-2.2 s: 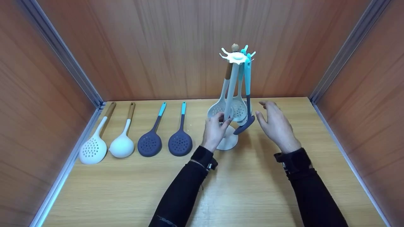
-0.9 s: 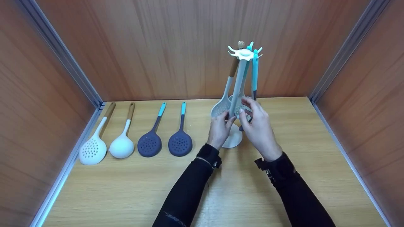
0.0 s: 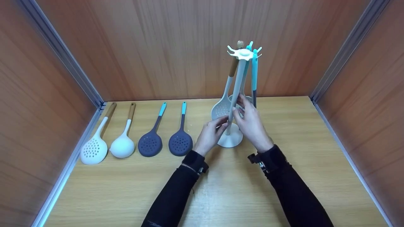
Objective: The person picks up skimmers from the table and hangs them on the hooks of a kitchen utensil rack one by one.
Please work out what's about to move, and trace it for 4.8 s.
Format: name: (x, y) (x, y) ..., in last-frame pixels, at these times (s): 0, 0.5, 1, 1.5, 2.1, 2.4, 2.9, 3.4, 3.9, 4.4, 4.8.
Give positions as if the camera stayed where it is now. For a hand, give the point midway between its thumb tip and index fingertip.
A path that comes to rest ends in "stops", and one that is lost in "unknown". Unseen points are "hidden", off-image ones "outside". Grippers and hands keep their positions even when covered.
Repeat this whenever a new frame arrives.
left hand: (226, 120) (224, 125) (222, 126) (217, 122) (211, 118) (205, 116) (192, 114) (186, 118) (184, 122) (180, 123) (180, 124)
right hand: (233, 101) (230, 100) (228, 102) (228, 111) (228, 116) (226, 117) stops

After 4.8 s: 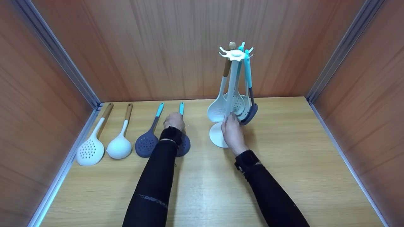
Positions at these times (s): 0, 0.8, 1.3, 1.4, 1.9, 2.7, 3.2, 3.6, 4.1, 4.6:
dark skimmer with turquoise handle: (180, 130) (180, 125) (182, 119) (182, 118) (184, 113) (186, 106) (186, 101) (186, 98) (187, 94) (189, 90)
left hand: (177, 123) (177, 120) (180, 114) (180, 113) (182, 107) (184, 101) (184, 97) (185, 94) (186, 90) (188, 86)

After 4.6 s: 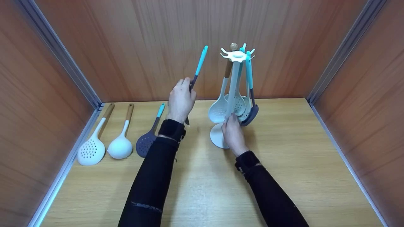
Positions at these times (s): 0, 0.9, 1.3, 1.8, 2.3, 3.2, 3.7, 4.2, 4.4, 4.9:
dark skimmer with turquoise handle: (190, 91) (195, 86) (197, 86) (199, 86) (200, 87) (201, 89) (204, 90) (207, 91) (209, 91) (210, 92)
left hand: (189, 87) (194, 83) (196, 82) (199, 83) (200, 83) (202, 86) (203, 87) (206, 88) (206, 89) (206, 93)

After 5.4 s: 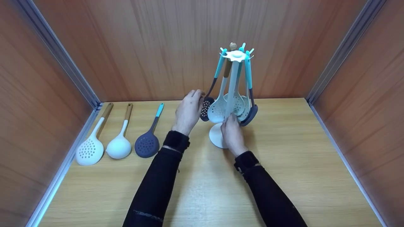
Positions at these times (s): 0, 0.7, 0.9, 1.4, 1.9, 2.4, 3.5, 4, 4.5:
left hand: (201, 97) (188, 102) (184, 102) (174, 105) (168, 110) (165, 115) (159, 121) stops

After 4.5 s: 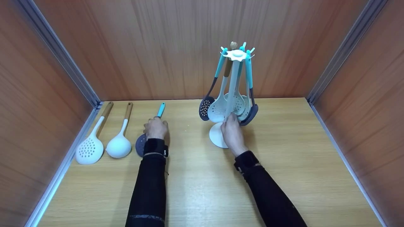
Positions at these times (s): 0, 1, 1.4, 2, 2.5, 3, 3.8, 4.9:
dark skimmer with turquoise handle: (152, 130) (156, 128) (158, 126) (158, 122) (159, 118) (159, 113) (161, 107) (166, 102)
left hand: (158, 123) (160, 121) (161, 120) (160, 116) (162, 110) (163, 106) (165, 100) (171, 93)

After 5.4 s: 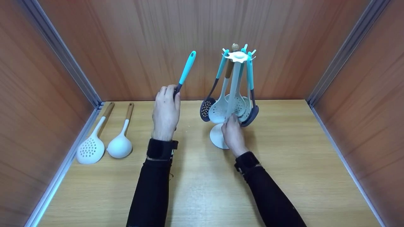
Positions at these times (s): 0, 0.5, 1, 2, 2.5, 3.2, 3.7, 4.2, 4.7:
dark skimmer with turquoise handle: (172, 100) (176, 99) (181, 98) (187, 96) (190, 97) (192, 98) (194, 99) (197, 101) (199, 101)
left hand: (175, 91) (179, 90) (185, 89) (192, 88) (194, 89) (196, 91) (198, 92) (200, 93) (201, 94)

